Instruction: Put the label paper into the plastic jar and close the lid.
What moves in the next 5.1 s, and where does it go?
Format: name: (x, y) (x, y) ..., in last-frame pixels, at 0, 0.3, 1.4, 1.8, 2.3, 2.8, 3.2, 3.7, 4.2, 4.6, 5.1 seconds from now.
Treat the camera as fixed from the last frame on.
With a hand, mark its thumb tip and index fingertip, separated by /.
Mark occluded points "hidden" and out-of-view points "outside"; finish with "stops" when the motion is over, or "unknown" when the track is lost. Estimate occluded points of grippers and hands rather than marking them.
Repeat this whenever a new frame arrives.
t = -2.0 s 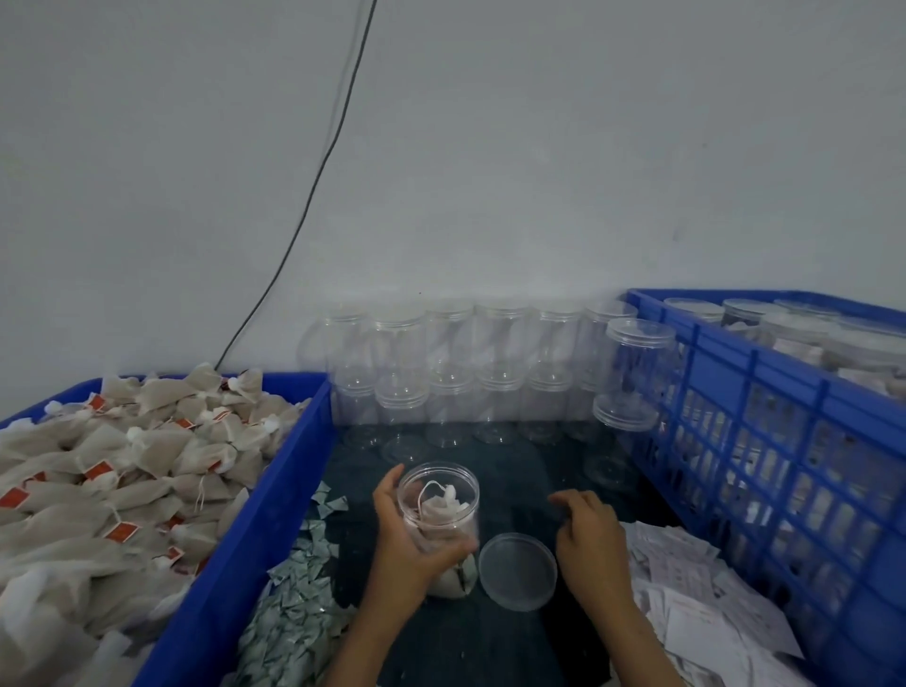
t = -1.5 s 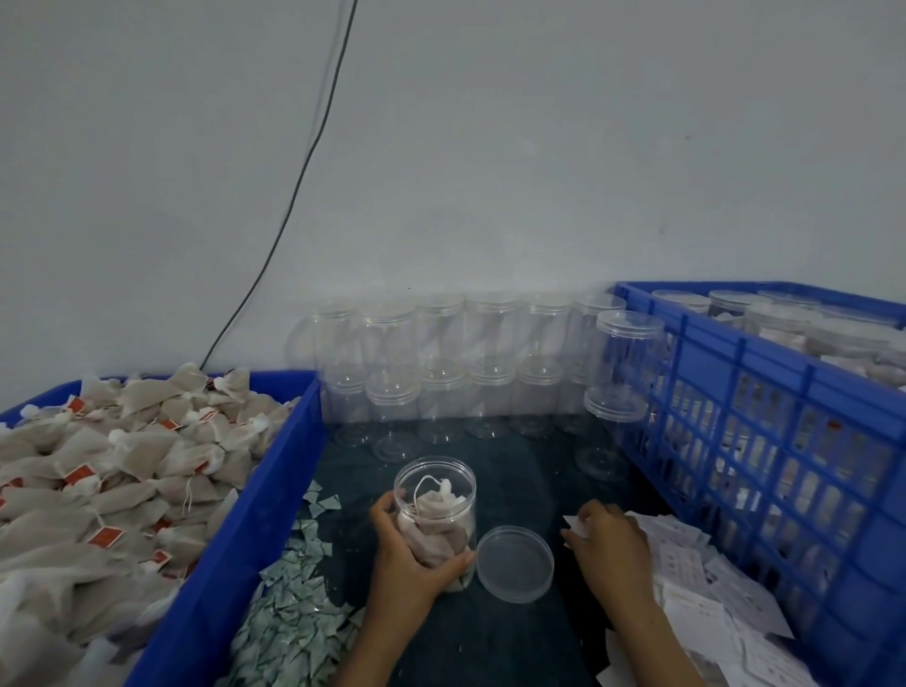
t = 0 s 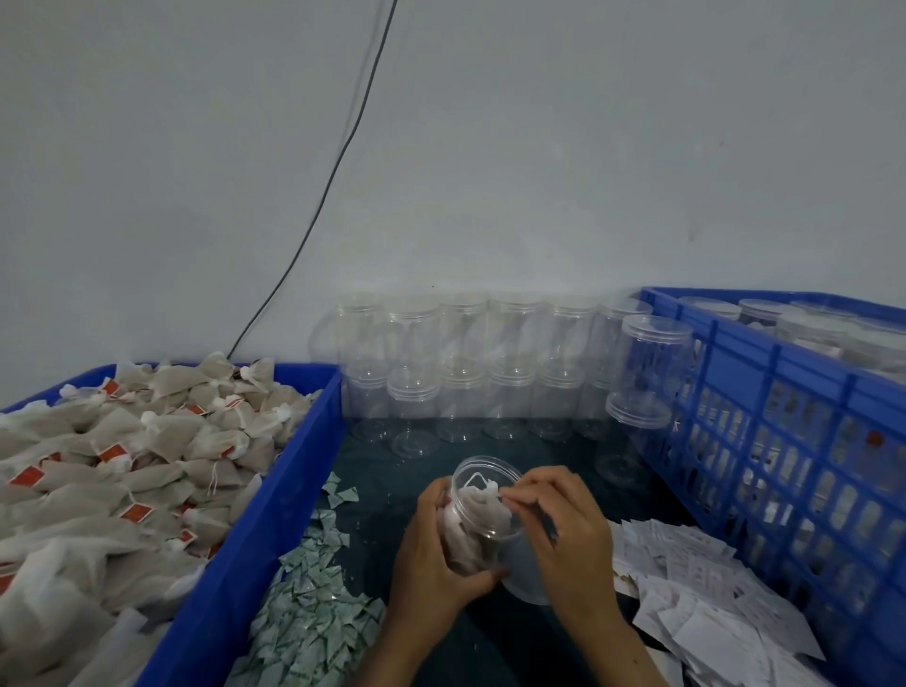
clear plastic jar filled with tea bags: (477, 518) (483, 524) (474, 517) (470, 516) (488, 525) (485, 532) (492, 550) (489, 550) (484, 542) (488, 541) (479, 535)
clear round plastic lid: (531, 571) (531, 571) (537, 533) (549, 515) (526, 507) (524, 515) (527, 514) (527, 501) (519, 498) (525, 502) (512, 496)
white label paper: (498, 516) (497, 529) (482, 541) (475, 540) (485, 552) (496, 564) (504, 575) (494, 564) (498, 556) (507, 556) hidden
left hand: (514, 578)/(462, 480) (517, 581)/(471, 482) (507, 572)/(450, 474) (495, 566)/(449, 468) (504, 577)/(471, 475) (505, 593)/(466, 474) (509, 607)/(475, 501) (509, 580)/(481, 506) (512, 588)/(474, 491) (519, 590)/(477, 491) (509, 584)/(468, 490)
right hand: (508, 494)/(508, 494) (504, 507)/(494, 515) (502, 565)/(547, 464) (518, 551)/(558, 442) (502, 532)/(533, 447) (489, 541)/(492, 475) (512, 563)/(494, 502) (496, 520)/(497, 476) (504, 513)/(521, 455) (499, 513)/(528, 453) (504, 508)/(535, 449)

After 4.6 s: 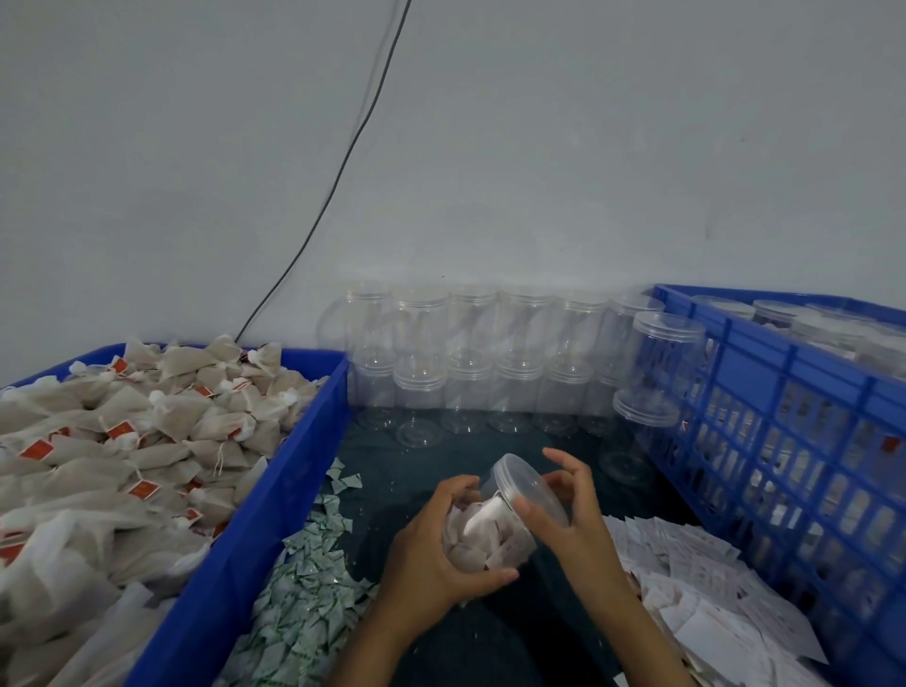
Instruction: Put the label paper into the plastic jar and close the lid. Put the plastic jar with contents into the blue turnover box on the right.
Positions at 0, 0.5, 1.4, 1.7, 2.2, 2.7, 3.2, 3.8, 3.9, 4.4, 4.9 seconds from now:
clear plastic jar filled with tea bags: (493, 531) (484, 525) (501, 527) (506, 538) (524, 518) (661, 375) (776, 244) (767, 334) (766, 337) (774, 339) (774, 339)
clear round plastic lid: (531, 494) (518, 488) (528, 490) (529, 491) (542, 472) (649, 329) (775, 197) (749, 314) (749, 318) (773, 317) (773, 317)
white label paper: (511, 547) hidden hidden (515, 553) (527, 536) hidden hidden hidden hidden hidden hidden
left hand: (522, 581)/(483, 482) (512, 575)/(473, 480) (525, 570)/(488, 484) (526, 588)/(495, 498) (543, 555)/(507, 477) (664, 382)/(622, 363) (719, 288)/(701, 243) (728, 313)/(723, 308) (729, 311)/(723, 321) (719, 307)/(731, 292) (600, 357)/(603, 349)
right hand: (504, 503)/(535, 445) (510, 499)/(543, 442) (505, 505)/(533, 471) (498, 523)/(549, 441) (511, 475)/(558, 443) (616, 339)/(635, 334) (727, 226)/(750, 205) (736, 340)/(777, 315) (743, 345)/(766, 326) (796, 308)/(825, 288) (693, 321)/(672, 309)

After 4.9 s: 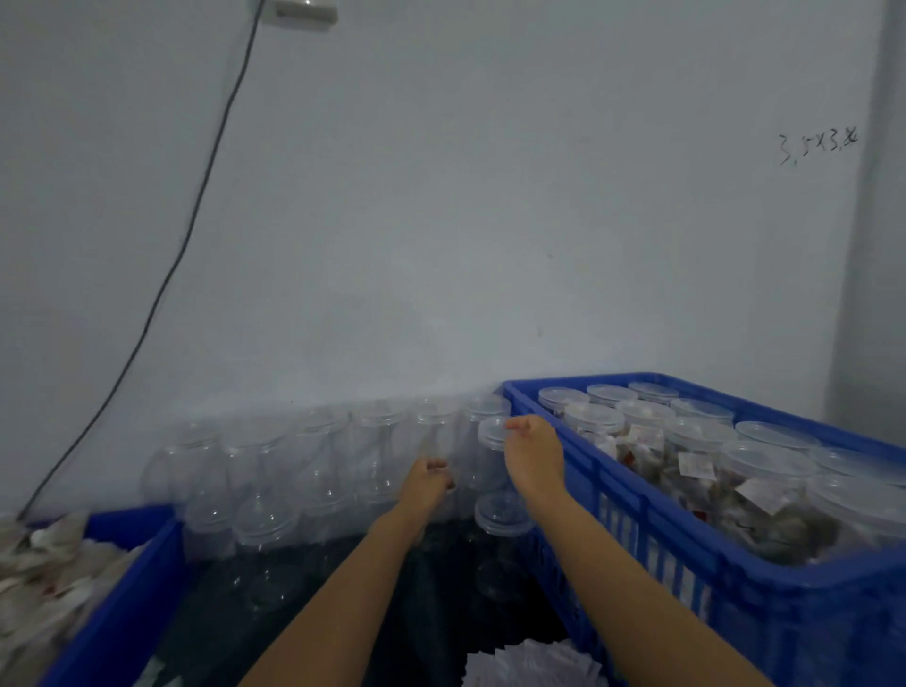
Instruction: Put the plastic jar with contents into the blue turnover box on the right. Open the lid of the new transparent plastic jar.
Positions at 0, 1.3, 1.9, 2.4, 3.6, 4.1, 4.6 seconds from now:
empty clear plastic jar: (501, 467) (386, 571) (339, 677) (339, 681) outside outside (361, 685)
clear round plastic lid: (501, 432) (397, 519) (339, 615) (353, 631) (373, 660) (381, 647) (387, 651)
left hand: (449, 475)/(453, 466) (399, 620)/(352, 546) outside/(298, 667) outside/(282, 663) outside outside/(310, 669) outside/(301, 655)
right hand: (519, 435)/(502, 423) (415, 593)/(426, 530) outside/(354, 648) (386, 654)/(374, 625) outside/(372, 615) outside/(406, 605) outside/(419, 600)

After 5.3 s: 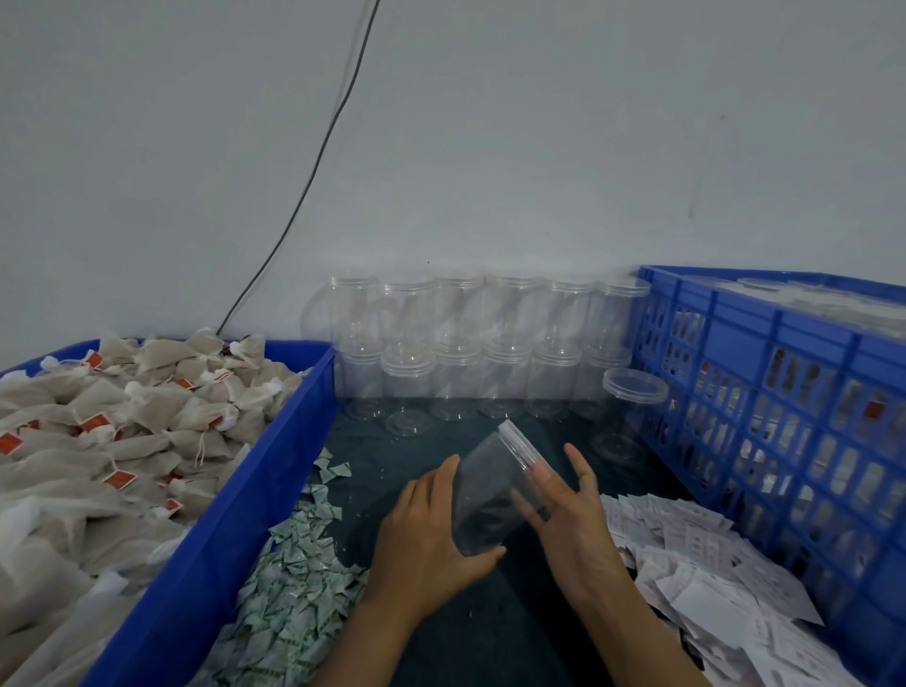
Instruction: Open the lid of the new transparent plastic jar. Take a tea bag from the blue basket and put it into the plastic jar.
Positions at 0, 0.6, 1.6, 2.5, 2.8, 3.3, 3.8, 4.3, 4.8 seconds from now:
empty clear plastic jar: (494, 490) (493, 487) (495, 498) (470, 482) (470, 490) (463, 500) (462, 490) stops
clear round plastic lid: (527, 455) (529, 458) (533, 458) (541, 498) (531, 507) (529, 514) (521, 505) stops
left hand: (508, 549)/(458, 447) (493, 560)/(457, 456) (506, 558)/(461, 482) (484, 531)/(451, 470) (490, 540)/(438, 473) (475, 466)/(433, 428) (433, 451)/(420, 443) (264, 402)/(255, 417) (147, 444)/(154, 439)
right hand: (528, 476)/(554, 436) (518, 475)/(555, 432) (537, 468)/(550, 424) (562, 479)/(530, 496) (551, 493)/(544, 503) (558, 494)/(557, 477) (512, 450)/(498, 439) (371, 386)/(348, 366) (255, 411)/(232, 405)

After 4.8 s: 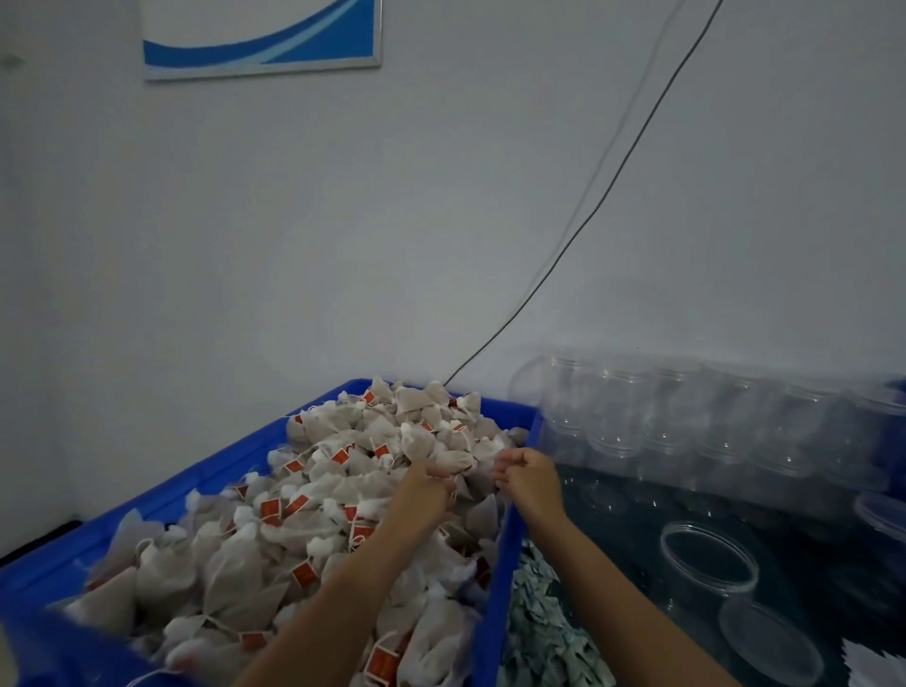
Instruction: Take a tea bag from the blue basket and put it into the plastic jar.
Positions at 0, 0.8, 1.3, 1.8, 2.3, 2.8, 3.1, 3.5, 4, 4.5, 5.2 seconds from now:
bunch of white tea bags with orange tags: (450, 463) (453, 456) (439, 480) (445, 503) (452, 469) (429, 486) (431, 483) (457, 477) (456, 496) (453, 501) (458, 487)
left hand: (450, 484)/(459, 484) (429, 473)/(444, 473) (433, 475)/(429, 469) (454, 493)/(449, 490) (477, 490)/(472, 484) (428, 471)/(421, 469) (439, 484)/(386, 439) (461, 472)/(423, 439) (457, 491)/(435, 464) (453, 504)/(432, 469) (470, 493)/(454, 461)
right hand: (506, 469)/(492, 462) (451, 453)/(453, 449) (478, 438)/(471, 436) (460, 452)/(459, 455) (449, 442)/(438, 448) (432, 485)/(434, 476) (446, 455)/(450, 452) (470, 430)/(461, 419) (512, 441)/(499, 433) (461, 468)/(461, 444) (457, 469)/(452, 455)

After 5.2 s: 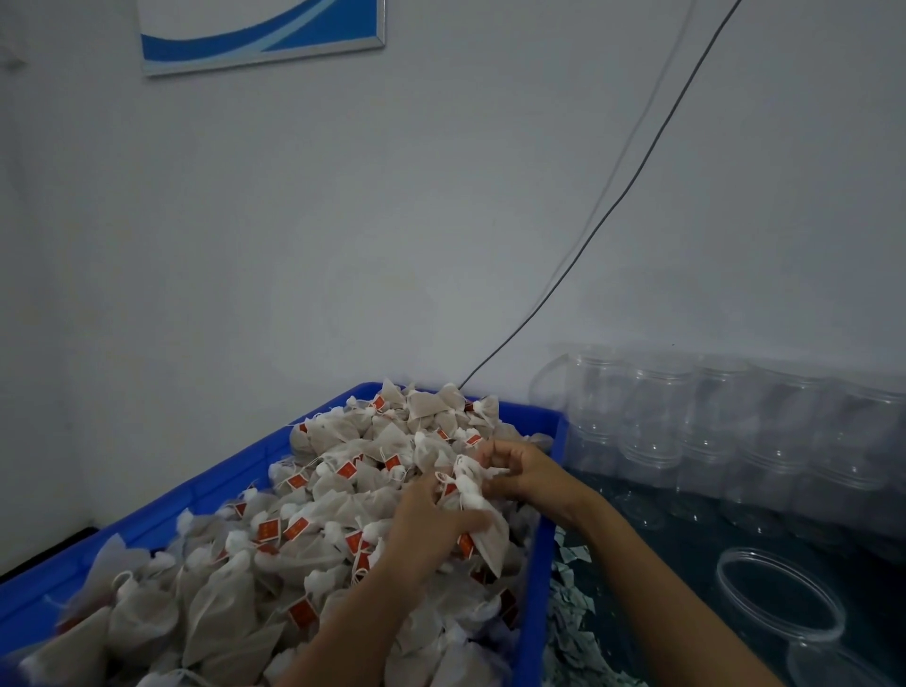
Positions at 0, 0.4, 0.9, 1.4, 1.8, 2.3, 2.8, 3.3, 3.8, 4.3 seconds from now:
bunch of white tea bags with orange tags: (477, 506) (474, 516) (475, 518) (477, 520) (472, 520) (464, 520) (455, 512) (476, 522) (543, 509) (695, 496)
white tea bags with orange tag: hidden hidden hidden hidden hidden (493, 492) (486, 471) (477, 464) (587, 420) (817, 502)
left hand: (492, 514)/(473, 478) (485, 515)/(463, 484) (487, 523)/(466, 487) (488, 526)/(469, 493) (484, 536)/(471, 507) (474, 516)/(428, 470) (473, 516)/(436, 478) (484, 518)/(447, 473) (557, 508)/(522, 460) (711, 496)/(660, 452)
right hand: (476, 485)/(469, 468) (513, 449)/(496, 443) (492, 466)/(495, 470) (496, 454)/(476, 463) (472, 494)/(456, 489) (481, 463)/(490, 464) (497, 444)/(499, 454) (474, 439)/(480, 448) (585, 394)/(594, 399) (817, 471)/(818, 484)

